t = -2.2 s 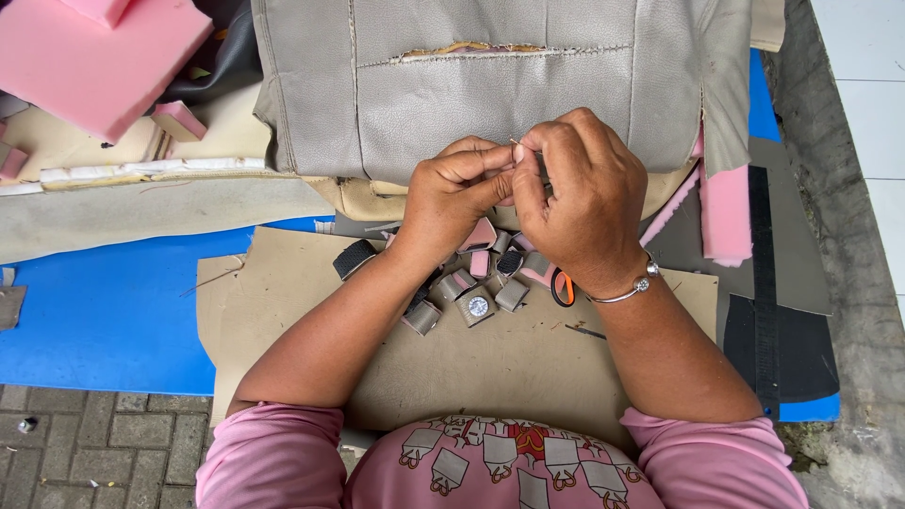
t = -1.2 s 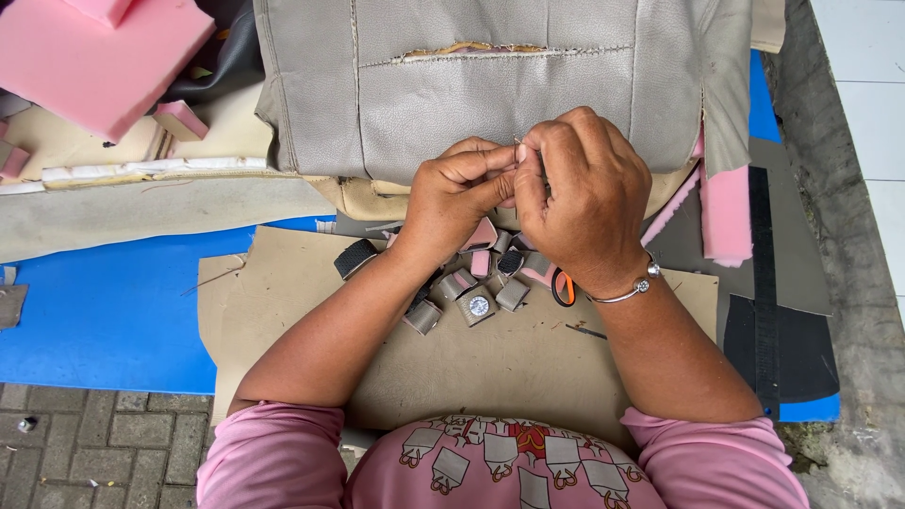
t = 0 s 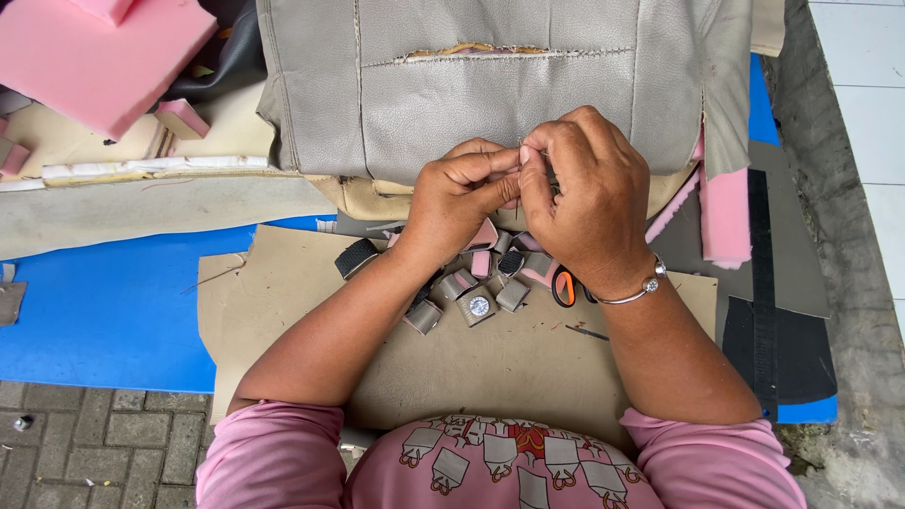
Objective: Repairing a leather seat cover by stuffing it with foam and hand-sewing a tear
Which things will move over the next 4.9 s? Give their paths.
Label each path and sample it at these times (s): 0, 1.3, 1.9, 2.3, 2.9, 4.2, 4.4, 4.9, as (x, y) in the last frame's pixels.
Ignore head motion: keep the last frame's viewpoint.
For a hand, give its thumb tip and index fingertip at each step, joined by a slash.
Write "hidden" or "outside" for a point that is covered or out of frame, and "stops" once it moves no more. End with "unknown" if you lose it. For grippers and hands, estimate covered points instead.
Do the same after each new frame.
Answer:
long sewing needle: (516, 180) (513, 180) (531, 160) (546, 144) (513, 128) hidden hidden hidden
thin brown thread: (520, 147) (518, 155) (535, 179) (534, 190) (515, 194) (510, 168) hidden hidden
left hand: (528, 179)/(525, 151) (531, 181)/(532, 159) (523, 180)/(533, 159) (528, 175)/(516, 128) (510, 153)/(506, 127) (506, 151)/(500, 140) (502, 153)/(487, 155) (503, 122)/(489, 149)
right hand: (533, 143)/(534, 143) (528, 151)/(528, 145) (539, 136)/(541, 138) (551, 130)/(531, 108) (558, 133)/(506, 95) (526, 143)/(521, 92) (507, 156)/(509, 106) (509, 144)/(511, 147)

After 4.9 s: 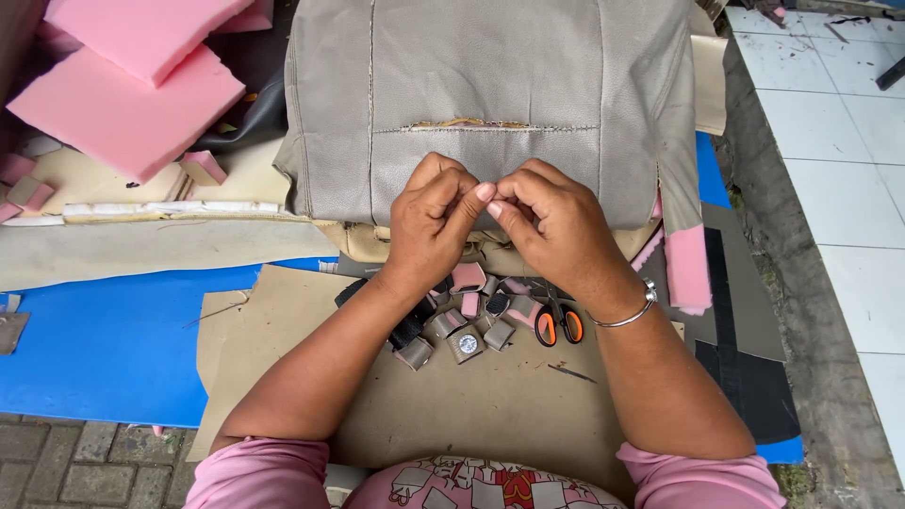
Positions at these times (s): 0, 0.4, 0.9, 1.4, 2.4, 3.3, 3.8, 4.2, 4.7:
long sewing needle: hidden hidden (521, 129) (532, 132) (525, 147) stops
thin brown thread: hidden hidden (510, 151) (522, 140) (531, 138) (536, 133) (536, 140) (540, 139) (541, 135)
left hand: (491, 183)/(479, 204) (519, 132)/(502, 160) (501, 132)/(489, 167) (506, 146)/(527, 117) (535, 160)/(538, 133) stops
right hand: (496, 200)/(497, 203) (521, 155)/(521, 161) (521, 160)/(520, 162) (555, 133)/(556, 137) (545, 140)/(546, 142) stops

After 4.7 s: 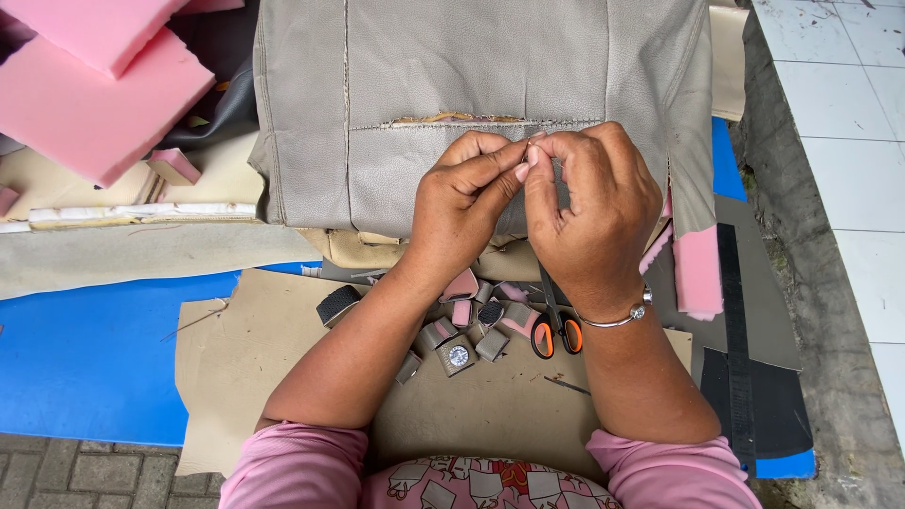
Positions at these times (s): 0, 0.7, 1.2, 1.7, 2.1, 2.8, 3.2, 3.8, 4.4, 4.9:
long sewing needle: (525, 153) (520, 160) (535, 160) (522, 177) (552, 155) (630, 110) (598, 126) (569, 155) (560, 154) (532, 190)
thin brown thread: (534, 139) (532, 155) (531, 165) (552, 236) (565, 279) (579, 253) (577, 281) (591, 248) (593, 291) (520, 243)
left hand: (528, 168)/(533, 139) (525, 167)/(534, 138) (531, 169)/(532, 128) (505, 179)/(515, 123) (518, 166)/(511, 116) (545, 314)/(531, 295) (540, 276)/(529, 280) (526, 216)/(519, 221) (550, 276)/(545, 274) (512, 192)/(506, 206)
right hand: (544, 145)/(542, 147) (532, 143)/(535, 129) (535, 144)/(540, 133) (535, 193)/(532, 141) (589, 159)/(574, 159) (627, 120)/(606, 113) (595, 135)/(586, 139) (561, 186)/(560, 187) (553, 186)/(554, 186) (532, 216)/(525, 215)

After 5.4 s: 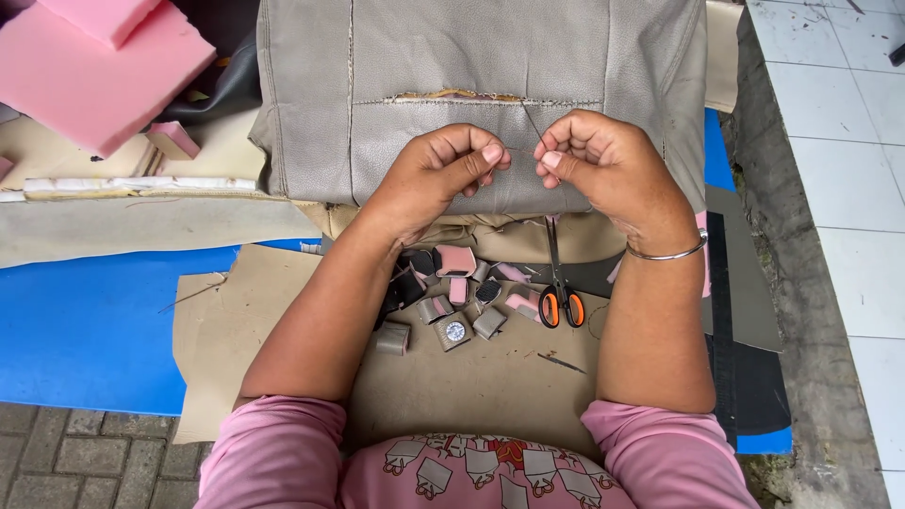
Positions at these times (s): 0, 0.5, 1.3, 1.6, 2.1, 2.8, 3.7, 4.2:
long sewing needle: (533, 126) (505, 143) (496, 124) (485, 120) (496, 123) (502, 122) (587, 86) (562, 101)
thin brown thread: (520, 151) (503, 174) (500, 176) (497, 175) (495, 162) (499, 161) (490, 119) (501, 167)
left hand: (497, 152)/(501, 161) (497, 135)/(503, 140) (482, 123)/(485, 127) (470, 119)/(474, 121) (469, 112)/(493, 118) (493, 127)/(497, 115) (379, 72)/(380, 66) (498, 143)/(499, 141)
right hand: (541, 158)/(540, 150) (514, 169)/(509, 160) (507, 145)/(499, 120) (502, 137)/(490, 142) (508, 131)/(499, 146) (514, 127)/(504, 142) (593, 112)/(575, 102) (557, 142)/(549, 127)

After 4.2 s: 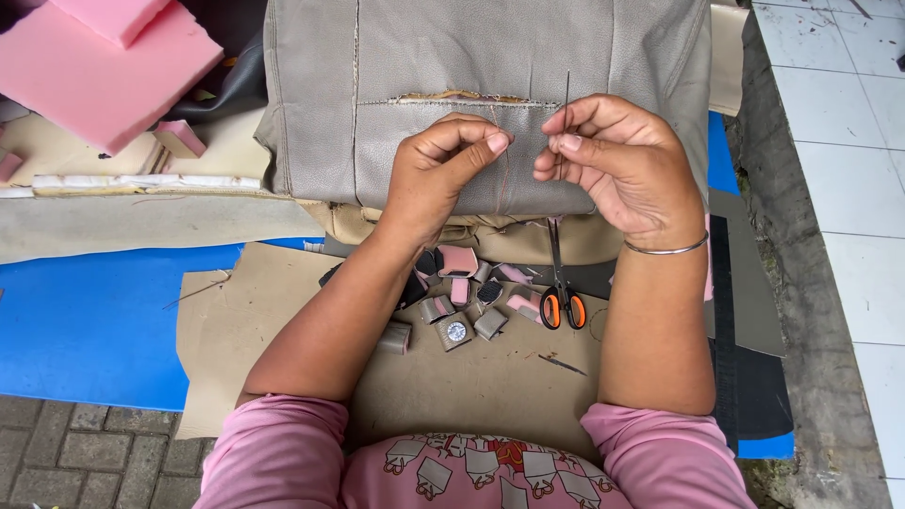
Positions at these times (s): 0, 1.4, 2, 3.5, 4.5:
long sewing needle: (567, 102) (528, 102) (534, 100) (530, 102) (607, 45)
thin brown thread: (505, 167) (499, 174) (510, 190) (512, 205) (552, 181)
left hand: (502, 143)/(504, 141) (503, 142)/(505, 137) (518, 160)/(519, 156) (519, 172)/(519, 171) (517, 146)/(516, 149)
right hand: (562, 143)/(553, 127) (517, 138)/(517, 122) (522, 131)/(522, 125) (517, 146)/(521, 144) (577, 93)/(589, 91)

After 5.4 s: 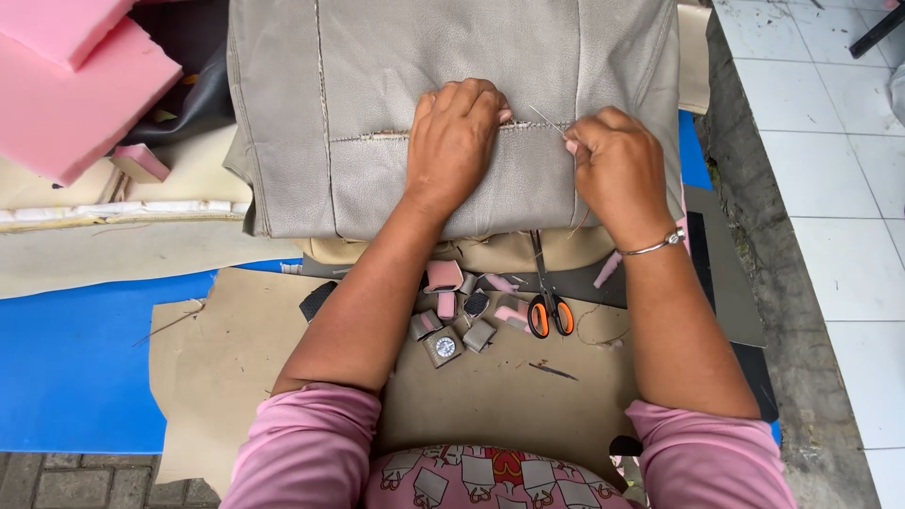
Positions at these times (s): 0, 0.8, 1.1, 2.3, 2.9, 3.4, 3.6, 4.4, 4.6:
long sewing needle: (549, 122) (533, 130) (535, 122) (508, 95) (514, 82) (528, 63) (523, 55) (524, 130) (513, 127)
thin brown thread: (580, 226) (559, 236) (557, 230) (549, 226) (533, 183) (532, 181) (529, 178) (537, 201) (535, 226)
left hand: (509, 114)/(497, 106) (497, 108)/(495, 100) (487, 108)/(479, 101) (499, 107)/(504, 85) (506, 115)/(513, 85) (504, 125)/(508, 100) (503, 131)/(504, 105) (508, 119)/(500, 112) (503, 117)/(497, 111)
right hand: (580, 145)/(569, 145) (583, 149)/(559, 137) (578, 129)/(552, 131) (527, 120)/(525, 84) (517, 113)/(519, 108) (521, 89)/(527, 82) (519, 82)/(523, 74) (525, 137)/(541, 136) (519, 135)/(527, 135)

